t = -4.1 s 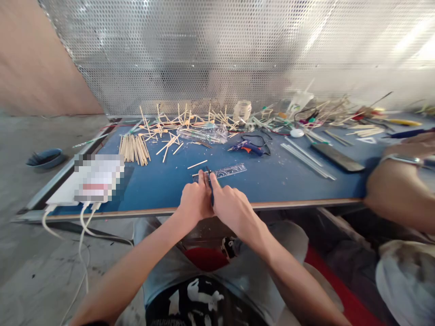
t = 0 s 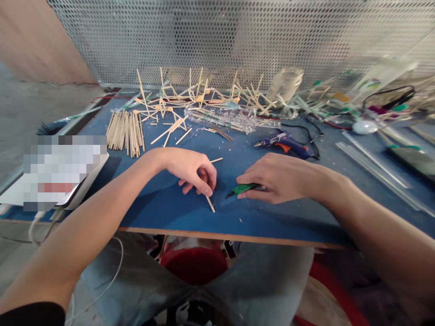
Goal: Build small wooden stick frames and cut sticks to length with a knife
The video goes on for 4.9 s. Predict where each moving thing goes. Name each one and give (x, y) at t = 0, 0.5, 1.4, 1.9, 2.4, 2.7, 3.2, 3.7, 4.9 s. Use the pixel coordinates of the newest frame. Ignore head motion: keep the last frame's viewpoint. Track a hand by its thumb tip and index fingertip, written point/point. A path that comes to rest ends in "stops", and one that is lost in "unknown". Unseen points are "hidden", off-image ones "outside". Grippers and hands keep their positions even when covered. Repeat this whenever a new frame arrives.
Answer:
green utility knife: (245, 188) (243, 186) (240, 191) (236, 195) (240, 194) (239, 195) (242, 194) stops
left hand: (212, 195)/(209, 194) (211, 204)/(206, 201) (212, 204)/(207, 203) stops
right hand: (240, 196)/(253, 191) (238, 193)/(247, 189) (230, 203)/(242, 191) (230, 203)/(241, 192) (232, 203)/(244, 192) (231, 203)/(243, 192) stops

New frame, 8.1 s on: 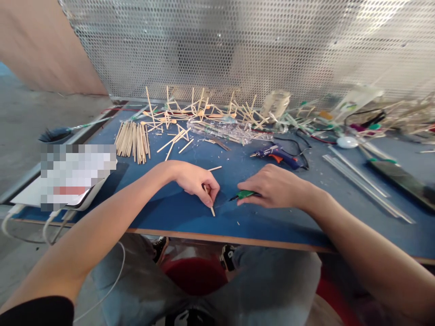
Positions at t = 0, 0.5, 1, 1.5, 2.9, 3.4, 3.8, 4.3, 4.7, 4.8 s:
green utility knife: (247, 193) (243, 197) (243, 196) (238, 200) (238, 201) (240, 200) (243, 195) stops
right hand: (238, 206)/(250, 196) (236, 208)/(247, 199) (235, 206)/(247, 197) (231, 210)/(240, 200) (232, 209)/(240, 198) (232, 209)/(242, 199) (236, 207)/(238, 199) (232, 204)/(233, 201) (228, 205)/(236, 202) (227, 205)/(237, 202)

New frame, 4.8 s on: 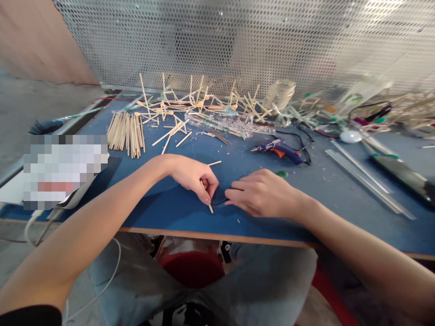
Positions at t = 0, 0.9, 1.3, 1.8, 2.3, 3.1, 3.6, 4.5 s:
right hand: (227, 202)/(237, 199) (228, 200)/(237, 199) (227, 202)/(237, 200) (229, 203)/(229, 203) (233, 198)/(232, 200) (235, 204)/(230, 206) stops

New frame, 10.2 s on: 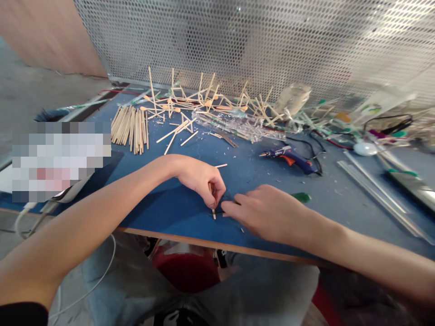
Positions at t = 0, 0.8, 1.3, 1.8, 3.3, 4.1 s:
right hand: (236, 211)/(233, 213) (236, 214)/(236, 216) (236, 213)/(232, 214) (233, 214)/(233, 215) (227, 214)/(228, 213) (228, 214)/(233, 214)

